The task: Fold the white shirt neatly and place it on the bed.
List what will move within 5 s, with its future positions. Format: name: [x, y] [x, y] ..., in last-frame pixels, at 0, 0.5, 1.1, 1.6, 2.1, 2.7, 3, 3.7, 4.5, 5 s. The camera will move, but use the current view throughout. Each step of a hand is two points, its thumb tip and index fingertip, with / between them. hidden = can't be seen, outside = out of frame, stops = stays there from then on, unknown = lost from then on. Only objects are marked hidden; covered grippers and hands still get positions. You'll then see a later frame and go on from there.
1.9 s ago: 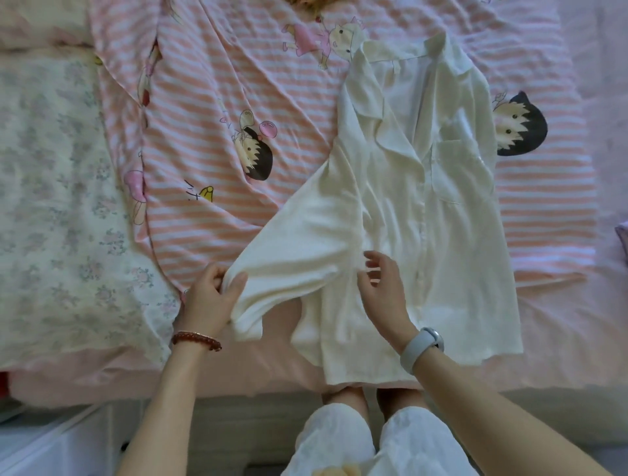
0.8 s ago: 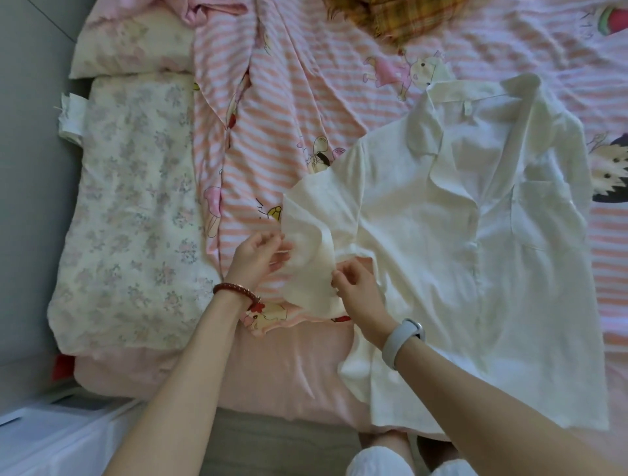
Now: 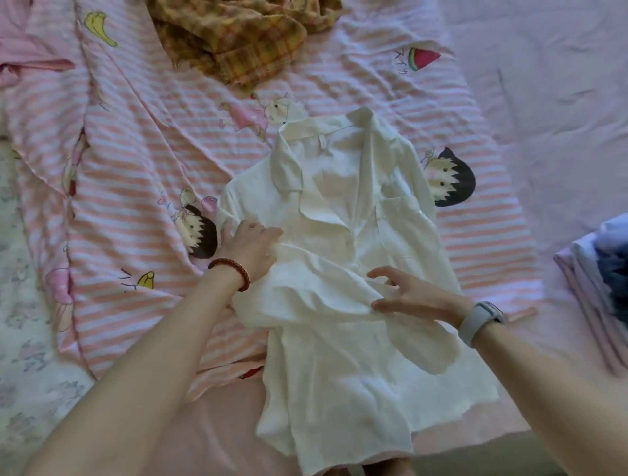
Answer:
white shirt: [348, 290] [362, 279] [364, 270] [373, 268] [379, 267] [391, 263] [377, 265] [365, 264] [385, 269] [384, 261]
left hand: [274, 249]/[280, 229] [249, 205]/[250, 207] [379, 266]/[380, 231] [405, 215]/[400, 217] [410, 189]/[409, 189] [415, 179]/[418, 189] [400, 178]/[399, 161] [438, 217]/[409, 178] [439, 225]/[421, 192] [449, 220]/[443, 186]
right hand: [367, 302]/[364, 274] [433, 254]/[427, 253] [458, 222]/[443, 220] [450, 235]/[448, 226] [445, 220]/[444, 224] [482, 172]/[471, 173] [473, 222]/[459, 220] [427, 275]/[406, 261] [494, 241]/[490, 250] [499, 259]/[504, 268]

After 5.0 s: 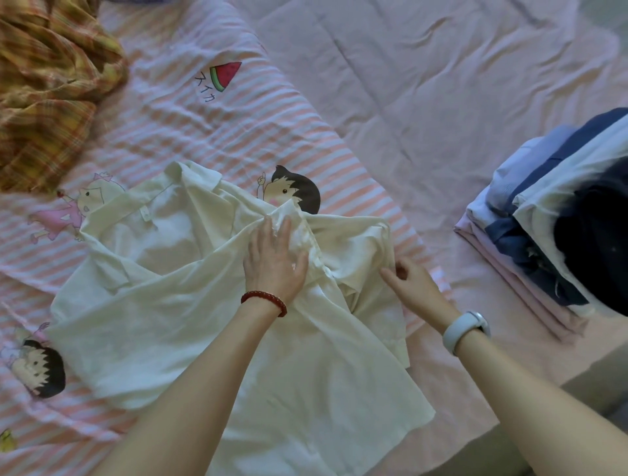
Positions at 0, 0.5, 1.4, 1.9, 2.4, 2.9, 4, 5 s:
white shirt: [235, 329] [243, 306] [258, 271] [265, 246] [229, 284] [175, 384] [232, 348] [233, 354]
left hand: [302, 248]/[283, 212] [325, 203]/[318, 191] [299, 152]/[302, 164] [321, 138]/[323, 138] [313, 194]/[301, 181] [98, 349]/[73, 345] outside/[165, 474] outside
right hand: [378, 266]/[386, 275] [459, 123]/[455, 122] [437, 179]/[431, 179] [550, 52]/[547, 60] [592, 11]/outside [4, 352]/outside [342, 378]/[348, 347] outside/[285, 469]

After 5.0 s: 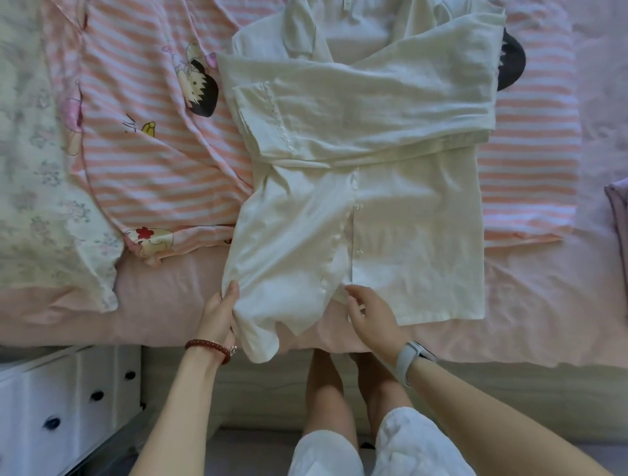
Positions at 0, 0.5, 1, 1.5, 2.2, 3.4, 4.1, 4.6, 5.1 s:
white shirt: [363, 167] [357, 167] [351, 171] [356, 176] [355, 171] [348, 174] [358, 148] [363, 120] [360, 121]
left hand: [238, 278]/[248, 277] [215, 279]/[215, 278] [214, 287]/[211, 286] [222, 304]/[220, 316] [260, 312]/[247, 303] [249, 239]/[241, 234] [316, 56]/[327, 14] [348, 4]/[336, 9] [329, 1]/outside
right hand: [347, 297]/[343, 283] [334, 304]/[326, 310] [360, 326]/[356, 334] [322, 308]/[322, 308] [380, 306]/[387, 294] [377, 198]/[376, 195] [430, 21]/outside [385, 21]/[380, 29] outside

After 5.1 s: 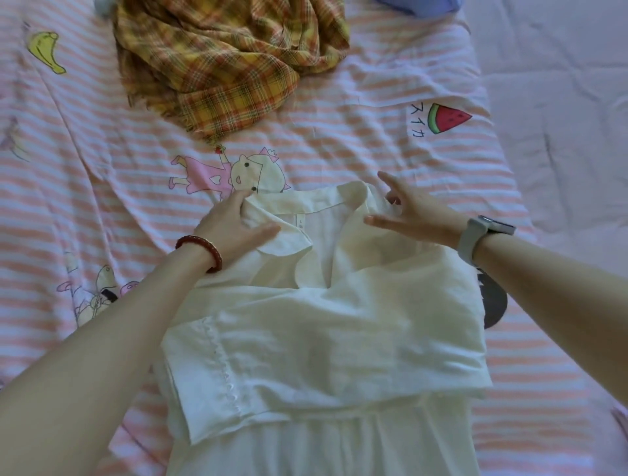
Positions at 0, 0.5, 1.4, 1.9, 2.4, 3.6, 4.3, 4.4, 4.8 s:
white shirt: [324, 363] [325, 387] outside outside outside [314, 349] [313, 347] [311, 350] [310, 343]
left hand: [279, 223]/[252, 188] [270, 219]/[250, 204] outside [165, 442]/[172, 419] [234, 442]/[234, 385] [147, 406]/[160, 389] [112, 336]/[121, 337] [119, 300]/[125, 306] [104, 265]/[120, 281]
right hand: [363, 217]/[376, 174] [383, 221]/[408, 221] outside [436, 387]/[428, 356] [441, 384]/[431, 358] [451, 428]/[451, 412] [432, 358]/[436, 325] [436, 346]/[439, 311] [422, 316]/[422, 284]

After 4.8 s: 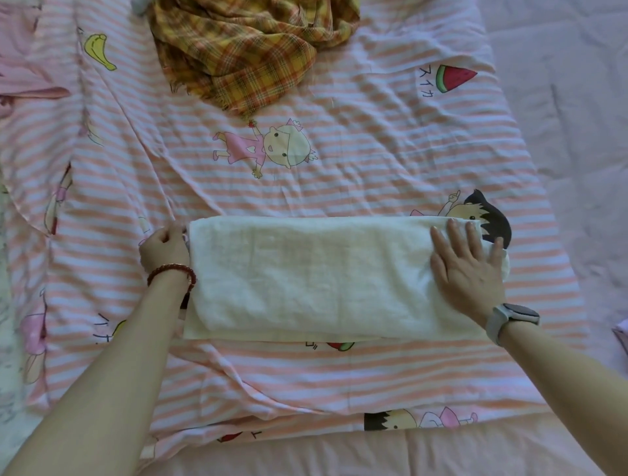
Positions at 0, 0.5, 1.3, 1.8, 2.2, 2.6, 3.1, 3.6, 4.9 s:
white shirt: [341, 278] [332, 281] [289, 292] [249, 282] [254, 282] [246, 288] [253, 280] [251, 282] [263, 284]
left hand: [173, 223]/[187, 235] [351, 309]/[346, 273] [252, 303]/[246, 279] [175, 298]/[181, 293] [204, 290]/[202, 303] [164, 304]/[173, 312] [166, 222]/[178, 246] [193, 219]/[183, 216] [214, 250]/[199, 253]
right hand: [436, 252]/[435, 227] [474, 278]/[474, 280] [359, 259]/[367, 268] [223, 273]/[215, 261] [280, 296]/[270, 268] [281, 284]/[276, 256] [268, 276]/[265, 239] [262, 285]/[260, 249] [310, 276]/[319, 274]

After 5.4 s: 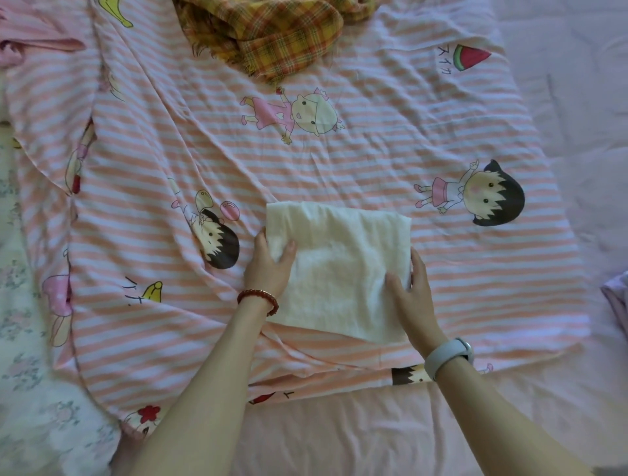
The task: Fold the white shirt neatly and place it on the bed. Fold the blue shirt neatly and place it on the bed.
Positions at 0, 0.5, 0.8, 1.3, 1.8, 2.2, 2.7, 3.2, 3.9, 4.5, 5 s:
white shirt: [339, 271] [384, 354] [525, 412] outside outside outside outside outside outside stops
left hand: [292, 239]/[272, 227] [324, 325]/[320, 327] [449, 371]/[447, 377] outside outside outside outside outside outside outside outside
right hand: [388, 271]/[404, 245] [452, 349]/[462, 322] [621, 414]/outside outside outside outside outside outside outside outside outside

